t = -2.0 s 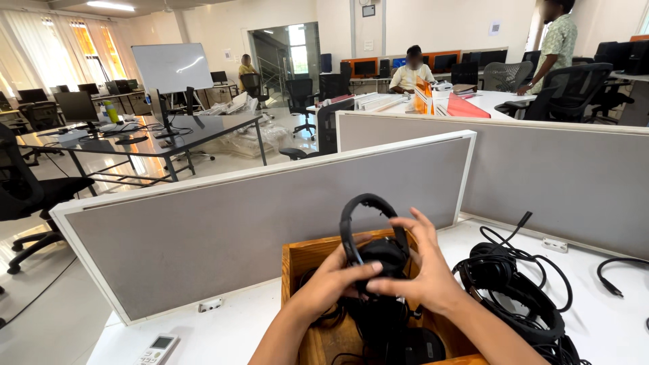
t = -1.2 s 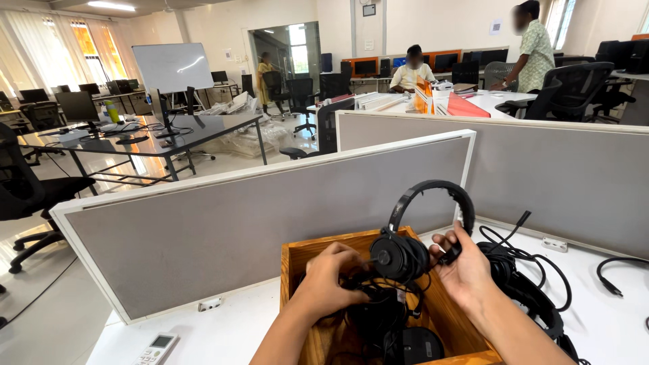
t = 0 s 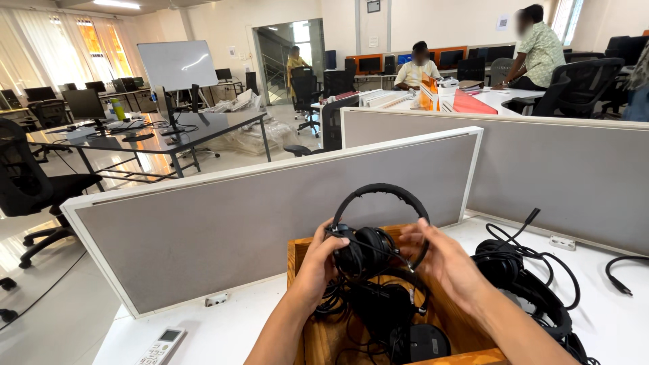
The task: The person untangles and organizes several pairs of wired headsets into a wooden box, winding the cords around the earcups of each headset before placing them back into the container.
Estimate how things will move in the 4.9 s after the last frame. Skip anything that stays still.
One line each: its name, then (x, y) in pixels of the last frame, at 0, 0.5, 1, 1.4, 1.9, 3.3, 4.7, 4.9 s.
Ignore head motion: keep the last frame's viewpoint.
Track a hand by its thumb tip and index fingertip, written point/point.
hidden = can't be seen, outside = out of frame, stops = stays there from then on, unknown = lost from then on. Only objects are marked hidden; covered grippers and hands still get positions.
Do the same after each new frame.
black wired headset with label: (371, 245) (383, 257) (383, 254) (383, 252) (397, 263) (394, 228) (381, 239) (396, 209)
left hand: (344, 239)/(342, 220) (350, 263)/(357, 233) (356, 265)/(359, 235) (368, 259)/(353, 228) (366, 282)/(370, 230) (363, 243)/(359, 241) (384, 278)/(370, 249) (367, 255)/(361, 249)
right hand: (423, 223)/(404, 236) (393, 286)/(379, 240) (397, 253)/(390, 243) (409, 232)/(393, 237) (449, 214)/(447, 237) (461, 187)/(451, 213) (427, 174)/(426, 199) (464, 153)/(458, 176)

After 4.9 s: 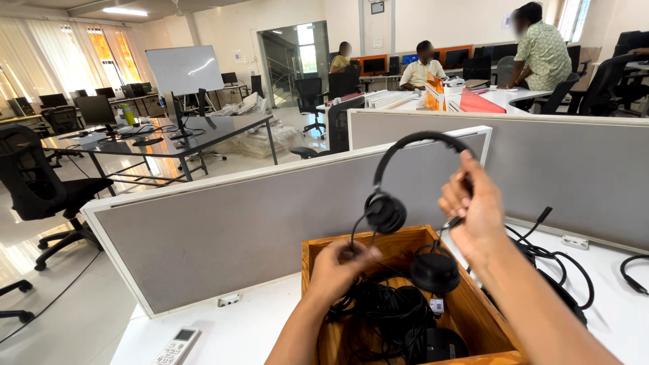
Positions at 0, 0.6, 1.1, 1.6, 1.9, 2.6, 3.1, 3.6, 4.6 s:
black wired headset with label: (401, 211) (408, 211) (362, 238) (354, 255) (348, 256) (356, 255) (360, 257) (359, 263) (364, 221)
left hand: (372, 258)/(366, 251) (380, 257)/(362, 233) (340, 229)/(367, 234) (328, 232)/(348, 245) (319, 231)/(340, 240) (359, 266)/(349, 236) (360, 242)/(352, 240) (360, 249)/(358, 244) (354, 232)/(361, 252)
right hand: (468, 154)/(462, 178) (466, 153)/(464, 180) (393, 216)/(388, 216) (374, 333)/(374, 256) (357, 308)/(380, 282) (351, 329)/(356, 323) (348, 327)/(349, 316) outside/(363, 329) (418, 219)/(439, 212)

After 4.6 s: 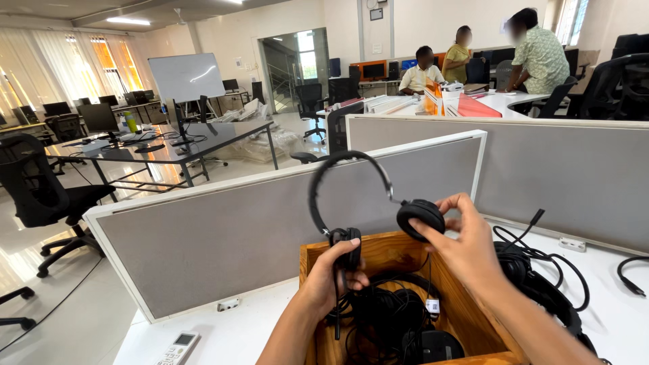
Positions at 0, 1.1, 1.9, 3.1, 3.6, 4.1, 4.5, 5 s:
black wired headset with label: (363, 225) (362, 248) (363, 251) (340, 214) (369, 271) (381, 237) (372, 231) (367, 253)
left hand: (353, 236)/(361, 256) (369, 252)/(352, 255) (371, 254)/(349, 245) (326, 213)/(320, 212) (355, 278)/(360, 245) (360, 230)/(364, 212) (371, 237)/(350, 213) (368, 265)/(350, 231)
right hand: (416, 223)/(437, 216) (374, 282)/(367, 224) (368, 281)/(372, 232) (396, 278)/(398, 305) (419, 217)/(415, 222) (373, 252)/(374, 267) (379, 271)/(375, 294) (414, 301)/(411, 287)

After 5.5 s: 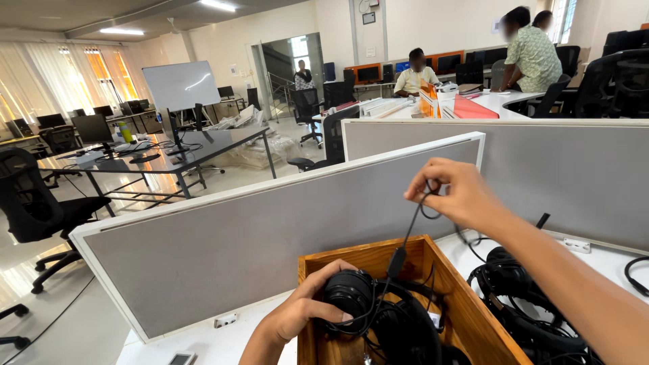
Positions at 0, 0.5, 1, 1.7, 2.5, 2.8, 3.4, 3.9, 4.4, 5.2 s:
black wired headset with label: (370, 304) (366, 276) (337, 227) (354, 247) (364, 239) (353, 240) (360, 255) (383, 280) (359, 239) (371, 265)
left hand: (341, 315)/(357, 281) (315, 272)/(351, 250) (325, 234)/(313, 220) (353, 263)/(336, 230) (330, 245)/(349, 229) (337, 248)/(330, 231) (355, 267)/(341, 242) (350, 278)/(359, 249) (328, 248)/(336, 229) (363, 283)/(351, 247)
right hand: (416, 201)/(413, 198) (367, 280)/(365, 281) (357, 336)/(361, 331) (408, 317)/(403, 311) (372, 261)/(372, 273) (359, 310)/(364, 327) (394, 292)/(386, 291) (392, 227)/(394, 229) (367, 280)/(362, 298) (384, 262)/(386, 266)

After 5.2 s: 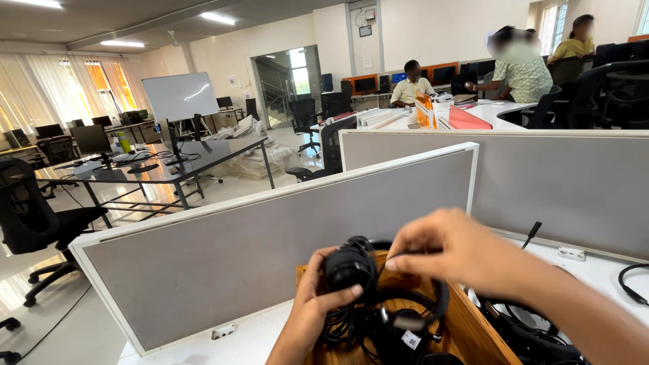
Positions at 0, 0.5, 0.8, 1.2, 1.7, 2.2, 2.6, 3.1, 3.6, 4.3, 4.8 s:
black wired headset with label: (365, 272) (383, 290) (356, 263) (365, 285) (369, 292) (370, 293) (367, 299) (349, 342) (319, 325) (304, 310) (301, 310)
black wired computer mouse: hidden hidden hidden hidden hidden outside outside outside outside outside (441, 354)
left hand: (357, 290)/(346, 255) (342, 293)/(365, 263) (309, 279)/(334, 256) (323, 290)/(343, 268) (327, 289)/(348, 268) (336, 294)/(351, 270) (336, 289)/(351, 270) (325, 294)/(330, 289) (310, 296)/(303, 291) (301, 312)/(301, 306) (307, 309)/(305, 306)
right hand: (376, 268)/(379, 272) (393, 236)/(390, 247) (391, 249)/(379, 252) (386, 270)/(380, 262) (397, 279)/(382, 274) (390, 285)/(386, 271) (381, 285)/(373, 270) (419, 327)/(383, 290) outside/(379, 359) outside outside/(449, 354)

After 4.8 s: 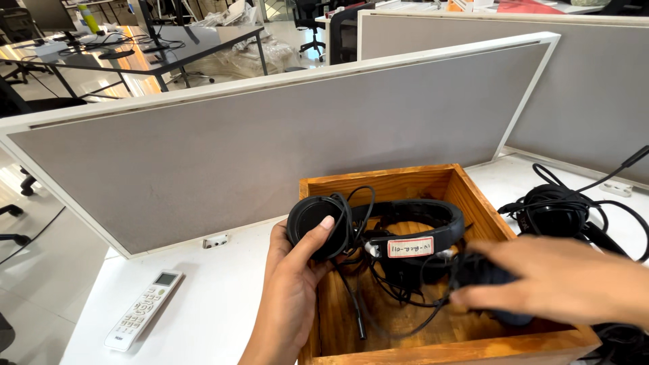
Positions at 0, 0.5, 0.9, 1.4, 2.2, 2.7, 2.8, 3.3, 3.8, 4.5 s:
black wired headset with label: (353, 229) (441, 282) (453, 302) (465, 347) (443, 320) stops
black wired computer mouse: (489, 284) (568, 214) (569, 207) (488, 287) (496, 299) (466, 268) (462, 267) (464, 228) (423, 176) (411, 201)
left hand: (322, 221)/(317, 217) (372, 243)/(330, 224) (371, 319)/(335, 262) (404, 322)/(385, 233) (364, 255)/(388, 236) (411, 254)/(383, 239) (401, 251)/(386, 234) (390, 216)/(391, 196) (412, 139)/(430, 169) (405, 170)/(396, 181)
right hand: (460, 299)/(486, 281) (527, 220)/(581, 209) (531, 220)/(579, 182) (439, 291)/(461, 263) (451, 305)/(466, 283) (426, 263)/(455, 231) (423, 260)/(449, 224) (433, 228)/(463, 220) (412, 161)/(422, 162) (406, 186)/(413, 131)

